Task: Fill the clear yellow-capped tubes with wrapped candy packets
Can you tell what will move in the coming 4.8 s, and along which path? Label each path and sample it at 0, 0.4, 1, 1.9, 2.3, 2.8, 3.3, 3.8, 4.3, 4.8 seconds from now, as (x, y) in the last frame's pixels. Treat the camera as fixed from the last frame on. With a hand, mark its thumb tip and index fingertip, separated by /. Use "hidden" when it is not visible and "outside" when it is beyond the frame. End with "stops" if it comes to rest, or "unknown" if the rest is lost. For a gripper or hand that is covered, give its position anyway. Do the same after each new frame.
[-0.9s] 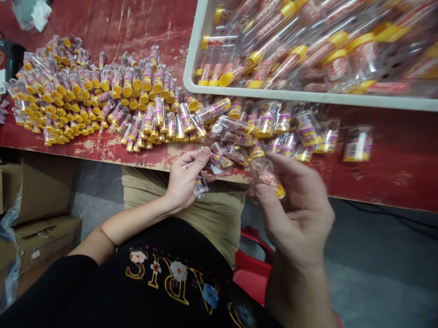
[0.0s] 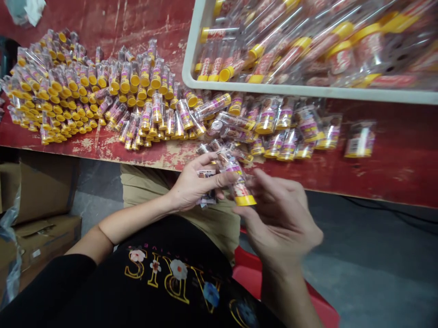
bunch of printed plastic wrappers: (207, 187) (211, 190) (218, 194) (212, 175) (256, 179) (224, 164) (212, 181) (221, 188) (226, 181) (235, 186)
clear yellow-capped tube: (237, 182) (236, 176) (296, 143) hidden hidden hidden hidden hidden hidden hidden
clear yellow-capped tube: hidden hidden hidden (437, 77) (282, 169) (277, 184) (273, 199) (296, 192) (266, 177) (272, 179)
left hand: (251, 174)/(233, 158) (259, 190)/(244, 156) (237, 164)/(233, 156) (233, 149)/(226, 153) (273, 144)/(266, 143) (223, 125)/(235, 143) (238, 137)/(222, 156) (264, 154)/(238, 162) (289, 180)/(262, 137) (311, 206)/(279, 149)
right hand: (236, 201)/(265, 173) (245, 192)/(255, 185) (300, 156)/(311, 147) (401, 87)/(436, 67) (274, 159)/(275, 161) (219, 197)/(219, 175) (258, 204)/(281, 177) (276, 199)/(306, 181) (261, 201)/(285, 178) (276, 200)/(293, 194)

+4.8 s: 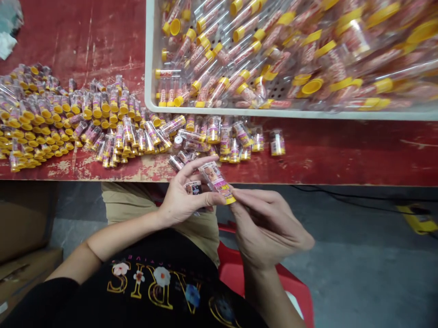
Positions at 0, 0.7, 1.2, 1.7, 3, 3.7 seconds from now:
bunch of printed plastic wrappers: (195, 191) (193, 197) (180, 177) (173, 183) (174, 183) (184, 180)
clear yellow-capped tube: (218, 182) (241, 138) hidden hidden hidden hidden
clear yellow-capped tube: hidden hidden (267, 85) (207, 175) (201, 185) (203, 179)
left hand: (239, 199)/(221, 159) (200, 176)/(192, 158) (186, 156)/(185, 159) (183, 159)/(178, 160) (191, 163)/(184, 165) (218, 182)/(201, 167)
right hand: (226, 198)/(232, 192) (247, 147)/(247, 144) (244, 99)/(243, 96) (183, 168)/(188, 166) (210, 200)/(213, 183) (209, 189)/(217, 181)

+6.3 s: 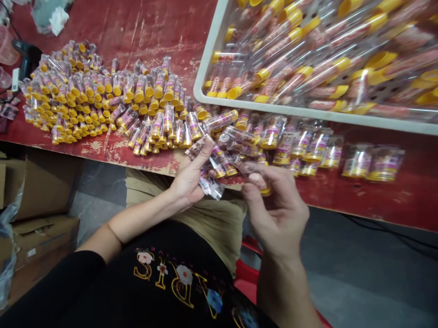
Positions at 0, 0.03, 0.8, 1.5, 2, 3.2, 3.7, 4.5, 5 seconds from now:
bunch of printed plastic wrappers: (209, 183) (210, 183) (215, 186) (223, 182) (209, 187) (210, 182) (212, 187) (213, 198) (205, 189)
clear yellow-capped tube: (252, 182) (252, 182) (240, 174) (248, 173) (268, 127) stops
clear yellow-capped tube: hidden hidden hidden hidden hidden (259, 163) (249, 180) (249, 181) (263, 183)
left hand: (220, 137)/(217, 147) (221, 138)/(218, 147) (250, 160)/(229, 163) (265, 175)/(237, 168) (212, 150)/(223, 152) (221, 144)/(215, 152) (225, 145)/(220, 152) (245, 171)/(230, 171) (239, 162)/(223, 169)

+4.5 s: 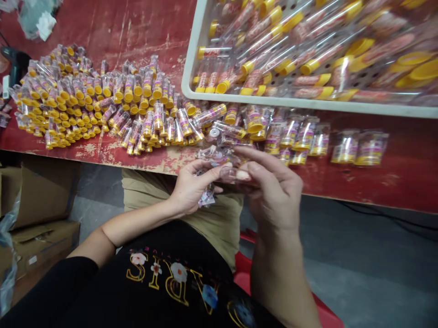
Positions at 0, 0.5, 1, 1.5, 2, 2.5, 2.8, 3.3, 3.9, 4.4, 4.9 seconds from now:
bunch of printed plastic wrappers: (207, 193) (199, 185) (208, 195) (207, 194) (210, 197) (209, 194) (207, 193) (202, 172) (193, 176) stops
clear yellow-capped tube: (237, 174) (251, 175) (252, 179) (239, 171) (242, 171) (236, 166) (245, 127) (235, 120) stops
clear yellow-capped tube: hidden hidden hidden hidden hidden hidden hidden hidden (258, 163) (256, 178) (234, 175)
left hand: (236, 164)/(223, 166) (229, 156)/(215, 165) (228, 155)/(220, 165) (235, 162)/(228, 164) (252, 186)/(241, 181) (248, 181)/(239, 177) (217, 166)/(217, 158) (211, 146)/(204, 130) (212, 147)/(204, 154) (206, 142)/(198, 161) (225, 160)/(212, 155)
right hand: (251, 165)/(240, 161) (251, 163)/(245, 171) (248, 179)/(251, 173) (237, 193)/(257, 175) (245, 186)/(265, 174) (242, 179)/(253, 170) (254, 142)/(257, 131) (253, 65)/(265, 87) (212, 150)/(216, 160) (244, 187)/(259, 163) (239, 196)/(250, 168)

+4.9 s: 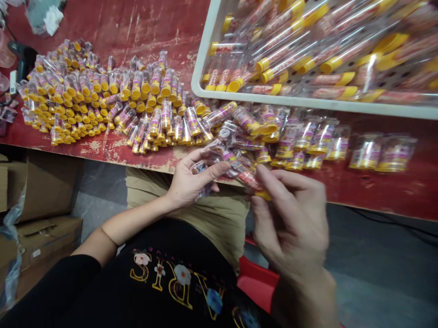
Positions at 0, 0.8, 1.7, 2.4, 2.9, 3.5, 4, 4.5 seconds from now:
bunch of printed plastic wrappers: (203, 179) (216, 187) (218, 199) (207, 183) (204, 174) (205, 174) (204, 178) (210, 179)
clear yellow-capped tube: (246, 177) (246, 180) (275, 160) hidden hidden hidden hidden hidden
clear yellow-capped tube: hidden hidden hidden hidden (305, 121) (257, 158) (261, 161) (244, 172)
left hand: (238, 162)/(221, 155) (262, 195)/(249, 151) (245, 171)/(236, 159) (224, 158)/(219, 161) (219, 141)/(221, 142) (224, 141)/(211, 152) (217, 134)/(206, 152) (233, 144)/(223, 149)
right hand: (249, 199)/(266, 170) (253, 198)/(272, 187) (284, 176)/(295, 169) (364, 114)/(365, 92) (281, 121)/(276, 117) (226, 154)/(225, 162) (254, 167)/(257, 146) (248, 192)/(255, 169)

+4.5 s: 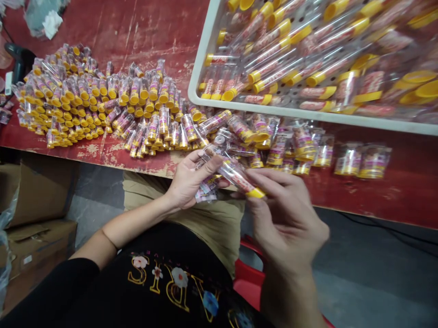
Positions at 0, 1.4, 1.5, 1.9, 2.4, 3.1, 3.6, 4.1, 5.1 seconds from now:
bunch of printed plastic wrappers: (207, 185) (182, 182) (183, 181) (182, 183) (190, 186) (197, 191) (196, 191) (196, 190) (202, 201)
clear yellow-capped tube: hidden hidden hidden (258, 138) (255, 178) (245, 185) (252, 187) (247, 191) (226, 185)
left hand: (229, 152)/(219, 156) (185, 161)/(179, 147) (185, 158)/(180, 145) (194, 152)/(192, 157) (198, 148)/(194, 166) (208, 151)/(211, 163) (210, 150)/(202, 170) (210, 153)/(202, 171) (239, 194)/(233, 164)
right hand: (243, 197)/(250, 176) (238, 109)/(222, 97) (242, 101)/(224, 92) (222, 141)/(231, 132) (260, 171)/(262, 148) (239, 195)/(260, 193) (244, 190)/(252, 183) (253, 195)/(264, 191) (232, 199)/(244, 191)

